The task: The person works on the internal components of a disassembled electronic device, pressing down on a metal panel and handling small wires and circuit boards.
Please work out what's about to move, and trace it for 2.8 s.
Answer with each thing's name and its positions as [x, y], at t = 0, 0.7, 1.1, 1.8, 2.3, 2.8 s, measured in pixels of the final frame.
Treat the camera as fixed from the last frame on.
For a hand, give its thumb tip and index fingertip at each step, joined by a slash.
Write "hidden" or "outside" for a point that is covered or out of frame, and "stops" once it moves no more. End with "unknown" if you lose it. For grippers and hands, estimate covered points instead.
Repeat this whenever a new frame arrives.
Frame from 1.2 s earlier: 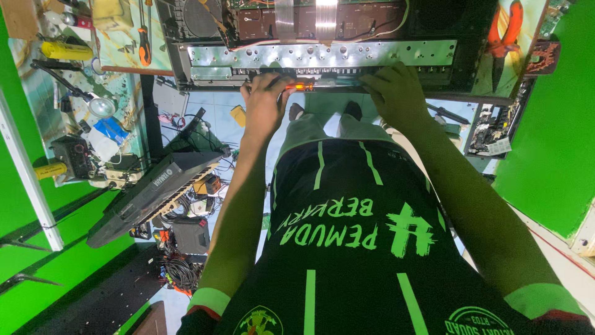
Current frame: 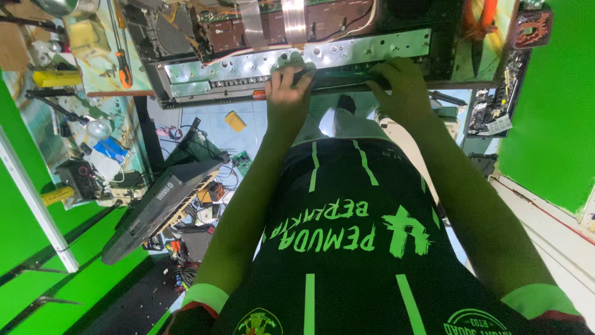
left hand: [311, 83]/[312, 70] [318, 89]/[312, 69] [317, 82]/[317, 75] [327, 85]/[324, 73] [322, 85]/[320, 75] [306, 83]/[305, 64]
right hand: [369, 86]/[374, 71] [392, 75]/[393, 68] [398, 70]/[400, 61] [399, 76]/[401, 65] [396, 75]/[400, 63] [384, 69]/[391, 51]

